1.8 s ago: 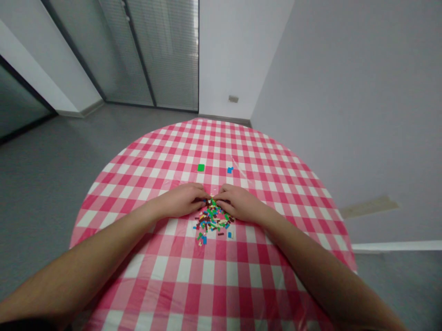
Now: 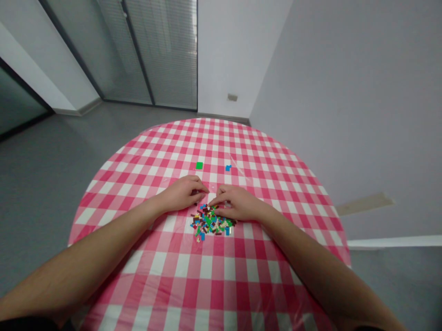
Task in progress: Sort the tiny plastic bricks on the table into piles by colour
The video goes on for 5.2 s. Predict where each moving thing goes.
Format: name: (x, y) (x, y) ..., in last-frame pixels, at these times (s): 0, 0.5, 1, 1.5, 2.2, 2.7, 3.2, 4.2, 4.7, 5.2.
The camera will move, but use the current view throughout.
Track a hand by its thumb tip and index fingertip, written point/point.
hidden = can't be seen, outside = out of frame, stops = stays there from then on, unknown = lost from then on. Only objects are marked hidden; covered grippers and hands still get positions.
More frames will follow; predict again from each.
long dark brown brick: hidden hidden hidden hidden (218, 202) (206, 187) (193, 180) stops
left hand: (203, 193)/(209, 195) (203, 193)/(209, 195) (202, 205)/(203, 206) (202, 224)/(212, 214) (215, 207)/(217, 203) (202, 186)/(207, 185) (193, 183)/(192, 183) (192, 181)/(197, 183) (193, 183)/(194, 185) (195, 183)/(193, 185)
right hand: (216, 212)/(208, 209) (215, 206)/(217, 211) (223, 202)/(219, 203) (235, 221)/(231, 218) (223, 206)/(219, 206) (216, 200)/(216, 201) (224, 202)/(220, 204) (221, 204)/(216, 206) (228, 207)/(216, 207) (224, 206)/(219, 208)

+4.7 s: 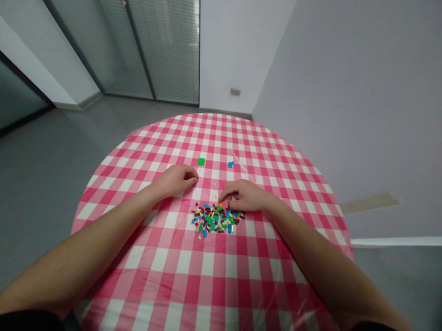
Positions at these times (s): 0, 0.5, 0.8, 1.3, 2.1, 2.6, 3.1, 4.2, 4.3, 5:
long dark brown brick: (197, 177) (197, 178) (197, 177) (197, 177) (197, 177) (197, 178) (198, 185) hidden hidden (197, 187)
small dark red brick: (197, 204) (197, 204) (197, 204) (197, 204) (197, 204) (197, 204) (197, 204) (200, 201) (201, 202) (198, 175)
left hand: (195, 179)/(196, 181) (197, 180)/(195, 182) (197, 180)/(195, 182) (197, 180)/(195, 182) (197, 180)/(195, 182) (197, 180)/(194, 183) (198, 184)/(195, 185) (201, 200)/(203, 206) (199, 202)/(200, 208) (196, 176)/(197, 179)
right hand: (231, 204)/(219, 204) (227, 204)/(221, 205) (229, 206)/(225, 206) (227, 205)/(223, 207) (231, 223)/(228, 226) (240, 196)/(237, 198) (235, 188)/(232, 190) (232, 183)/(232, 187) stops

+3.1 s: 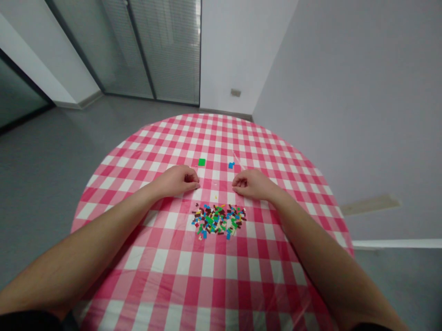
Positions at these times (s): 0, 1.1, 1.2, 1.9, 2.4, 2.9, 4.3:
small dark red brick: (198, 205) (201, 201) (201, 202) (198, 175) (193, 183) (195, 182) (199, 186)
left hand: (199, 184)/(196, 185) (202, 201)/(203, 206) (200, 202)/(200, 209) (197, 177)/(197, 179) (189, 184)/(193, 185) (191, 184)/(194, 185) (200, 188)/(201, 193)

